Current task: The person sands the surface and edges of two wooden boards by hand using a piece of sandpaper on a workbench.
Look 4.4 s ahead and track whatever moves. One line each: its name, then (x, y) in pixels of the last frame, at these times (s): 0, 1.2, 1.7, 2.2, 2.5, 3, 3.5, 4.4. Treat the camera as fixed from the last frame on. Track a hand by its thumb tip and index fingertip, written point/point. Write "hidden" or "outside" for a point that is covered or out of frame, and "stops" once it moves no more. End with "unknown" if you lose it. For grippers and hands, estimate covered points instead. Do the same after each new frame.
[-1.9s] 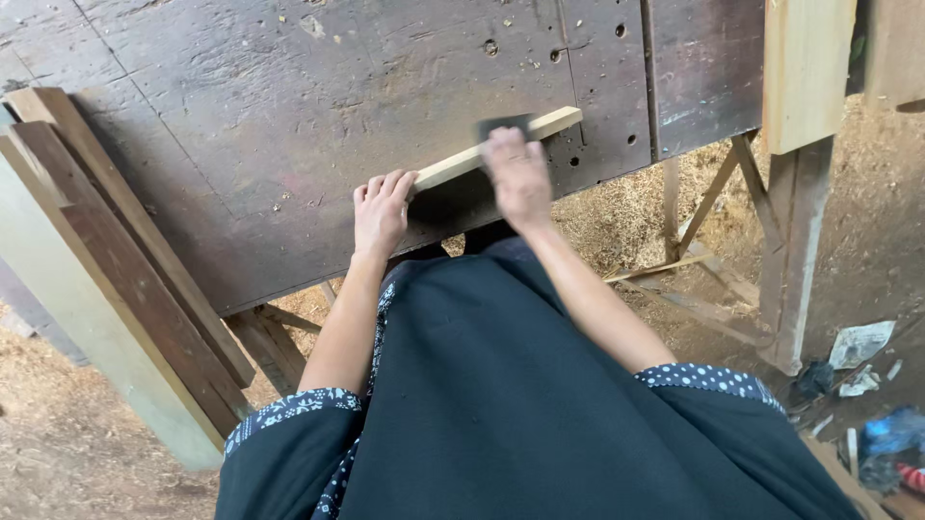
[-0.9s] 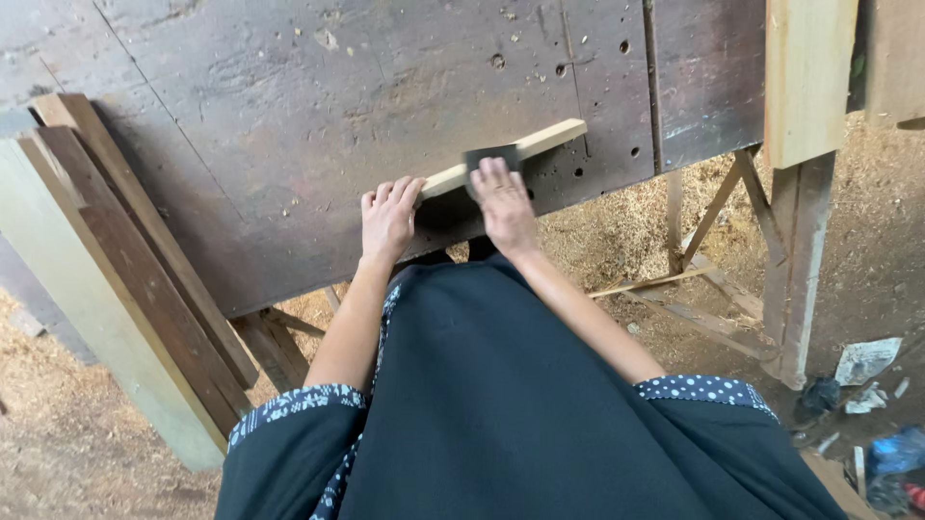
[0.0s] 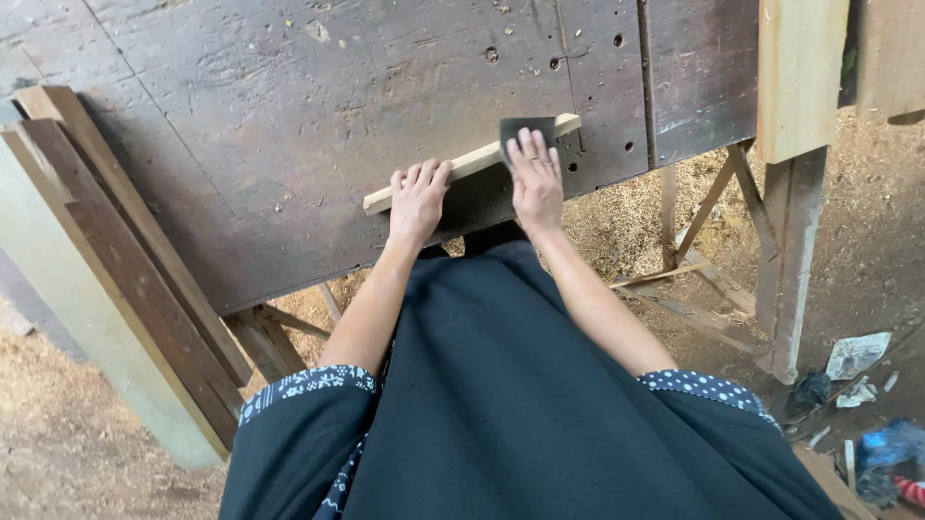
short pale wooden board: (471, 162) (470, 176) (474, 177) (473, 181) (472, 180) (475, 181) (468, 181) (468, 172)
dark sandpaper piece: (528, 139) (500, 166) (471, 174) (515, 170) (480, 184) (536, 164) (493, 174) (504, 156)
right hand: (512, 172)/(504, 144) (492, 195)/(483, 173) (471, 191)/(463, 168) (502, 190)/(495, 169) (480, 201)/(474, 182) (515, 182)/(515, 159) (494, 191)/(485, 167) (506, 171)/(497, 148)

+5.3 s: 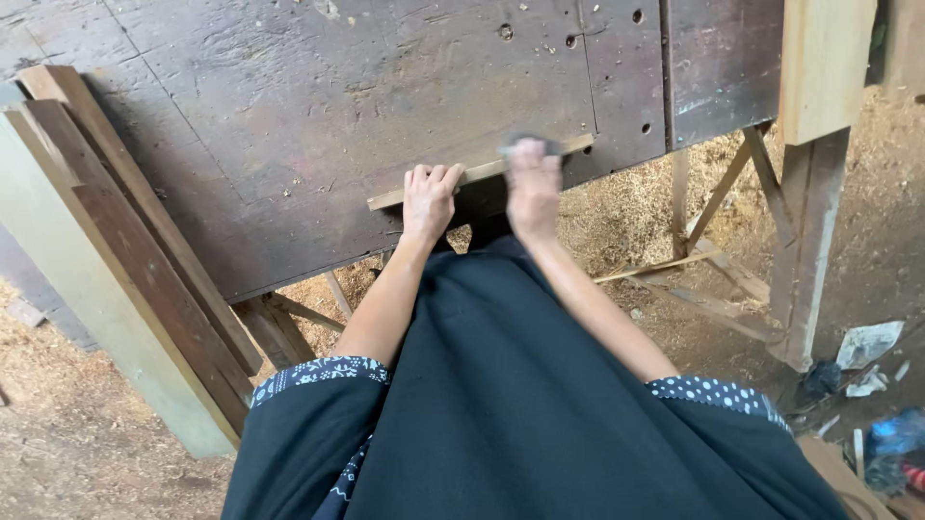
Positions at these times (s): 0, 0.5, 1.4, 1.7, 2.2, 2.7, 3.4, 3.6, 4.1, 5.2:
dark sandpaper piece: (532, 150) (503, 173) (520, 164) (531, 150) (493, 165) (541, 147) (527, 159) (522, 160) (529, 154) (489, 166)
right hand: (515, 173)/(513, 147) (506, 193)/(495, 167) (520, 185)/(512, 156) (516, 181)/(510, 154) (499, 187)/(490, 162) (521, 171)/(517, 146) (513, 186)/(507, 159) (517, 184)/(506, 163) (523, 173)/(515, 149) (501, 189)/(488, 164)

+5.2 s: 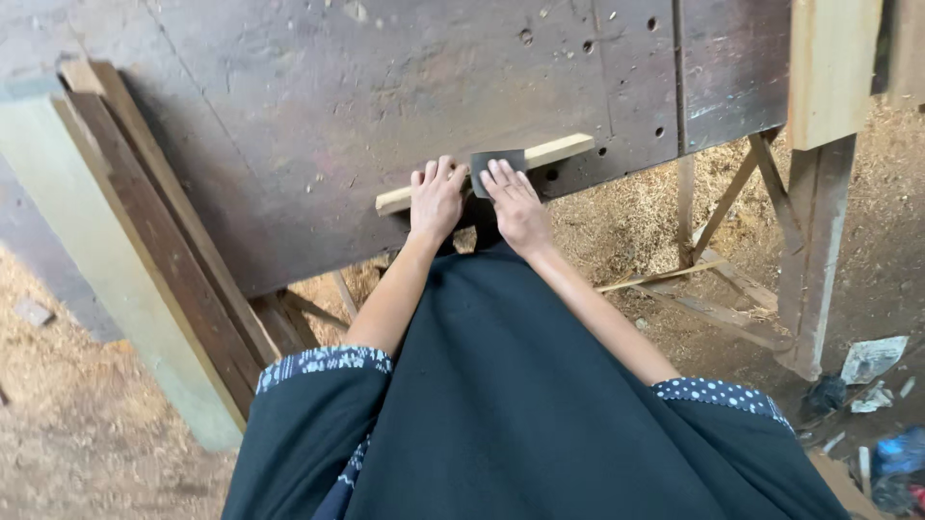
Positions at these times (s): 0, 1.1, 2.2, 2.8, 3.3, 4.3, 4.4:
dark sandpaper piece: (499, 170) (476, 185) (485, 170) (559, 145) (544, 145) (458, 186) (486, 176)
left hand: (460, 189)/(466, 167) (441, 205)/(431, 184) (445, 195)/(436, 179) (445, 194)/(437, 180) (444, 196)/(444, 167) (419, 215)/(414, 193) (409, 218)/(406, 197)
right hand: (510, 193)/(498, 169) (490, 204)/(469, 181) (494, 184)/(479, 168) (540, 160)/(530, 146) (528, 165)/(522, 146) (468, 210)/(444, 189) (485, 199)/(463, 177)

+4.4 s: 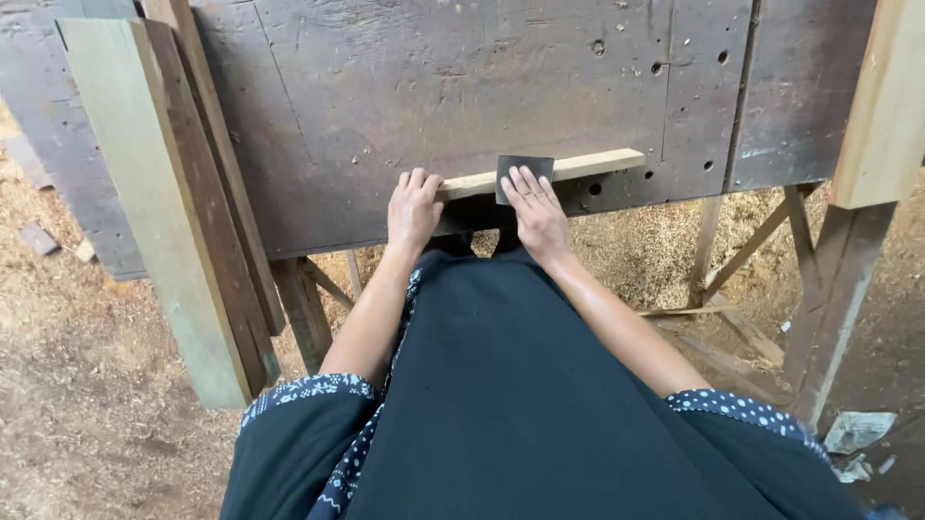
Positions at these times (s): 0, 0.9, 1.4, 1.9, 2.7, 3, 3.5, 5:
short pale wooden board: (523, 175) (516, 158) (523, 174) (520, 169) (522, 176) (524, 174) (525, 173) (516, 176)
dark sandpaper piece: (525, 176) (550, 147) (494, 178) (507, 167) (539, 167) (558, 154) (529, 166) (548, 165)
left hand: (438, 205)/(440, 183) (455, 186)/(443, 153) (447, 202)/(457, 163) (442, 206)/(449, 162) (456, 213)/(458, 170) (462, 211)/(458, 167) (452, 205)/(455, 161) (445, 208)/(450, 166)
right hand: (519, 200)/(502, 173) (533, 169)/(524, 147) (496, 199)/(481, 175) (516, 191)/(502, 167) (525, 186)/(524, 160) (543, 178)/(540, 154) (522, 189)/(520, 170) (538, 187)/(537, 170)

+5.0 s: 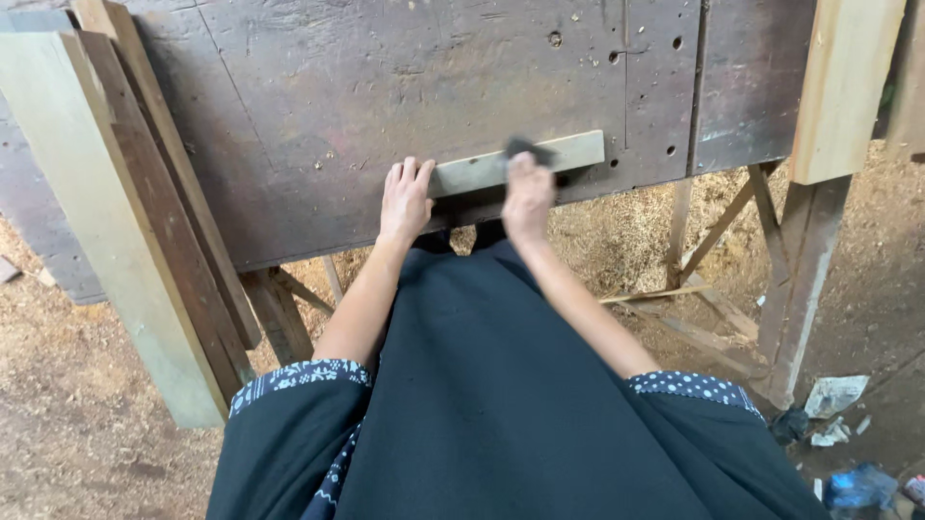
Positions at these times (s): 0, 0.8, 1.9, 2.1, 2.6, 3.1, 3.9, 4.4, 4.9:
dark sandpaper piece: (528, 155) (503, 164) (535, 166) (571, 147) (578, 157) (577, 144) (518, 163) (579, 144) (558, 155)
left hand: (428, 204)/(430, 162) (451, 196)/(463, 159) (465, 193)/(466, 154) (466, 194)/(467, 154) stops
right hand: (519, 177)/(518, 160) (504, 178)/(499, 162) (545, 193)/(531, 173) (556, 187)/(543, 168) (582, 172)/(570, 162) (560, 170)/(547, 162) (521, 187)/(505, 170) (569, 153)/(554, 166) (549, 184)/(533, 167)

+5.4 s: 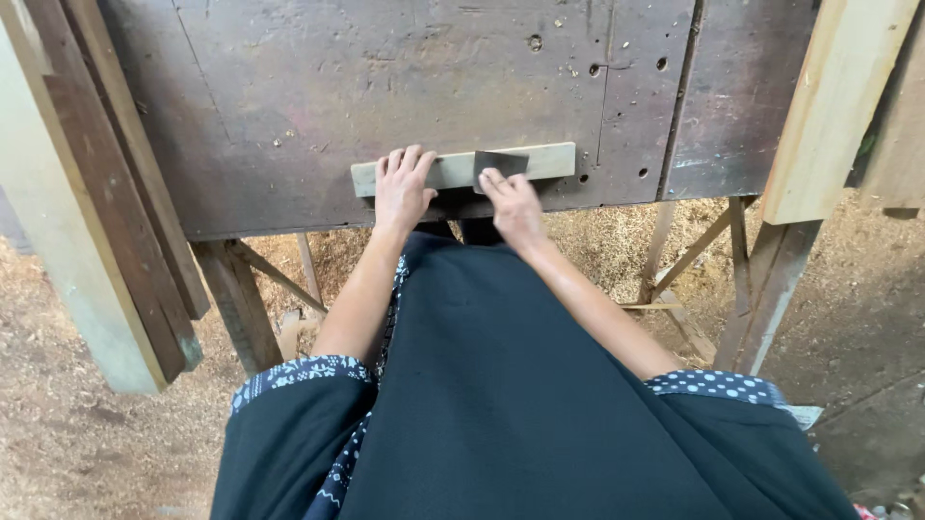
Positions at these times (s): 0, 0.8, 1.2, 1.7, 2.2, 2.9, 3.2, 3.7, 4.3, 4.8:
dark sandpaper piece: (500, 170) (511, 162) (549, 153) (571, 153) (511, 166) (550, 151) (547, 155) (521, 161) (445, 167) (544, 164)
left hand: (432, 194)/(432, 152) (445, 199)/(449, 162) (446, 195)/(449, 159) (437, 195)/(435, 149) (438, 195)/(439, 154) (434, 195)/(436, 154) (418, 198)/(413, 157) (402, 199)/(402, 160) (401, 199)/(403, 159) (385, 207)/(386, 160)
right hand: (497, 191)/(489, 174) (506, 188)/(493, 169) (535, 170)/(528, 169) (551, 174)/(545, 156) (511, 186)/(498, 174) (534, 180)/(522, 165) (530, 182)/(520, 166) (499, 192)/(493, 172) (437, 180)/(429, 179) (525, 175)/(517, 168)

